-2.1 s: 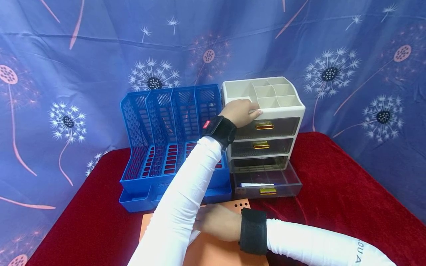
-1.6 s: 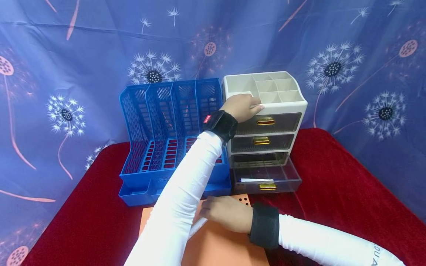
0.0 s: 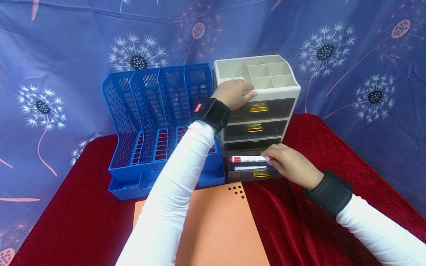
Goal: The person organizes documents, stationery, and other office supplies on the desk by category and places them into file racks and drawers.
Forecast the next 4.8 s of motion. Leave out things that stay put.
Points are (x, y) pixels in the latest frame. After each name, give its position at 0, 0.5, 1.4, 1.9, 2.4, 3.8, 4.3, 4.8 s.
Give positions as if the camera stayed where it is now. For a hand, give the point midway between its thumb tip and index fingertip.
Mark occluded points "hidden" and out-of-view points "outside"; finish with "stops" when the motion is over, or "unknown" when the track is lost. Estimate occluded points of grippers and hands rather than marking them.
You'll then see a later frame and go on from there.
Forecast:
white marker with red cap: (253, 159) (253, 157) (254, 163) (255, 164) (254, 169) (258, 171) stops
right hand: (271, 162) (271, 160) (269, 164) (270, 165) (262, 159) unknown

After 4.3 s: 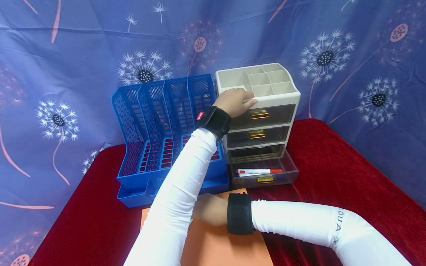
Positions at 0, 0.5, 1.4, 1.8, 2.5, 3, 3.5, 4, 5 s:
white marker with blue cap: hidden (193, 223) (206, 203) (216, 187) (242, 167) (252, 160) (255, 159) (254, 159) (254, 165)

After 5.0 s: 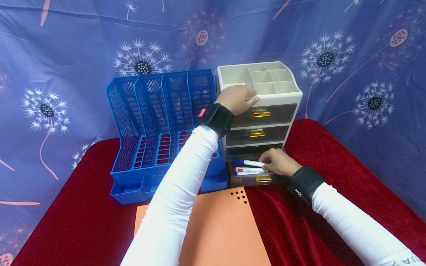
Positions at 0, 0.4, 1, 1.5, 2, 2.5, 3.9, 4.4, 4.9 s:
right hand: (267, 167) (267, 167) (266, 168) (267, 169) (267, 170) (266, 166) (263, 186) (265, 184) (266, 183)

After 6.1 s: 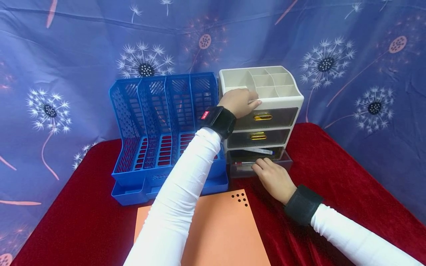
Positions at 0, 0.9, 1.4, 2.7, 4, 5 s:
translucent drawer with gold handle: (260, 164) (256, 155) stops
left hand: (263, 101) (264, 101) (264, 100) (263, 100) (177, 143) (130, 243)
right hand: (262, 171) (257, 156) (257, 154) (257, 156) (255, 176) (259, 224)

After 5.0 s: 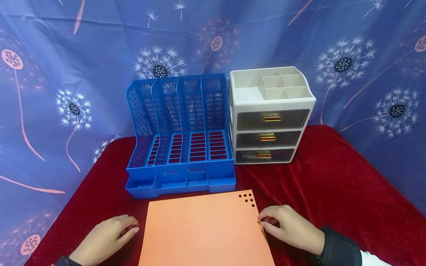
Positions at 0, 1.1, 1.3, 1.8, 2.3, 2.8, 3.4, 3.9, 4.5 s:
orange folder: (206, 238) (206, 238) (206, 238) (207, 235) (206, 232) (212, 225) (215, 202) (223, 173) (227, 175)
left hand: (140, 234) (146, 231) (145, 230) (146, 229) (150, 228) (153, 214) (146, 181) (150, 177) (141, 143)
right hand: (265, 225) (267, 214) (266, 214) (254, 209) (256, 207) (268, 199) (288, 172) (301, 155) (302, 147)

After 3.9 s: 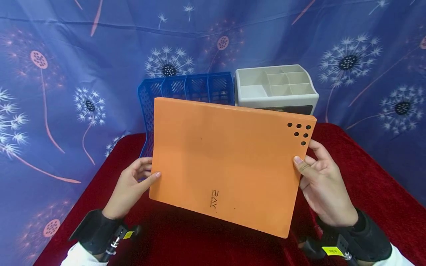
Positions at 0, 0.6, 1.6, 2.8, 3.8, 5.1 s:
orange folder: (228, 166) (231, 168) (230, 164) (209, 110) (217, 114) (211, 107)
left hand: (160, 168) (152, 136) (214, 143) (162, 118) (168, 129) (171, 135)
right hand: (301, 147) (301, 139) (286, 138) (271, 111) (268, 123) (277, 118)

